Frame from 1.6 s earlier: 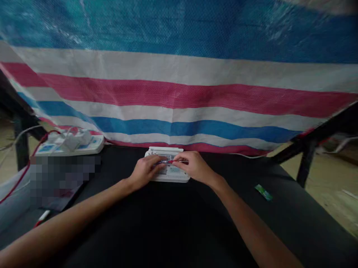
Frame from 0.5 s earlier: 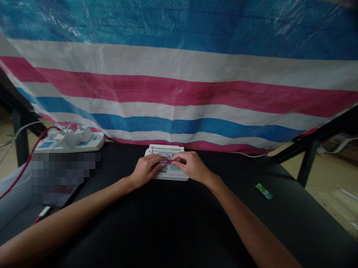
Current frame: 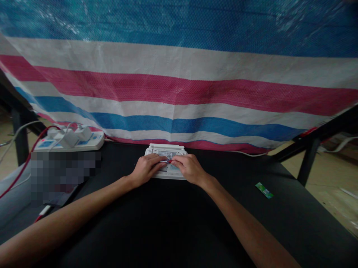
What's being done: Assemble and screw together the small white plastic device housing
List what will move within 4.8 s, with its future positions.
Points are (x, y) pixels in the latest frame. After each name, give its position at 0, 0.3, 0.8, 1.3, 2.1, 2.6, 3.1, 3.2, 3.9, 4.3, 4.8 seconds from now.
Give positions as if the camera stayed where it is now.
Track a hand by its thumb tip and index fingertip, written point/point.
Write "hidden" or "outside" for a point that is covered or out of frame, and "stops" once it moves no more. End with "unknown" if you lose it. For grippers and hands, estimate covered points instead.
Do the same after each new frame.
right hand: (171, 162)/(172, 167) (170, 161)/(171, 167) (169, 160)/(170, 166) (169, 161)/(167, 167) (168, 160)/(167, 165) (169, 162)/(169, 160) (170, 163)/(170, 160) (170, 163)/(169, 160) (168, 163)/(168, 163) stops

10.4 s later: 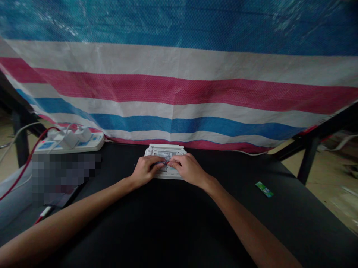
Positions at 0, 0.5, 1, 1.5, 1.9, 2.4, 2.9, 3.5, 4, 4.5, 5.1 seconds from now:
tiny dark screw: hidden hidden hidden hidden hidden hidden hidden hidden (189, 155) (185, 149) (185, 147)
right hand: (168, 163)/(170, 169) (168, 162)/(168, 169) (166, 162)/(167, 169) (191, 152)/(191, 157) (195, 164)/(195, 163) (200, 164)/(200, 162) (200, 163)/(199, 163) (194, 158)/(196, 160) (190, 156)/(189, 157) (186, 150)/(185, 151) (186, 146)/(191, 156)

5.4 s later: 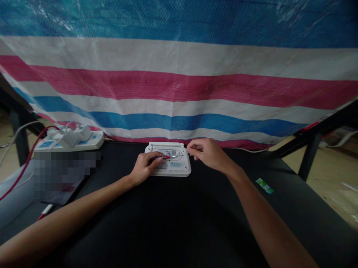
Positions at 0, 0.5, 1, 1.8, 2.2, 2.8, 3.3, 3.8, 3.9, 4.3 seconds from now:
tiny dark screw: (186, 148) (185, 154) stops
right hand: (186, 150)/(186, 154) (185, 152)/(190, 163) (184, 153)/(189, 163) (183, 153)/(188, 163) (182, 153)/(185, 163) (182, 154)/(185, 164) (185, 148)/(187, 158) stops

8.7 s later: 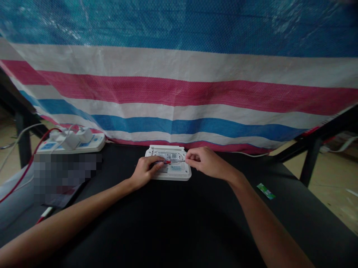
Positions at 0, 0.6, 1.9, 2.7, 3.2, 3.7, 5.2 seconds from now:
right hand: (186, 161)/(186, 164) (185, 162)/(184, 166) (182, 162)/(177, 161) (185, 162)/(186, 165) (185, 162)/(184, 166) stops

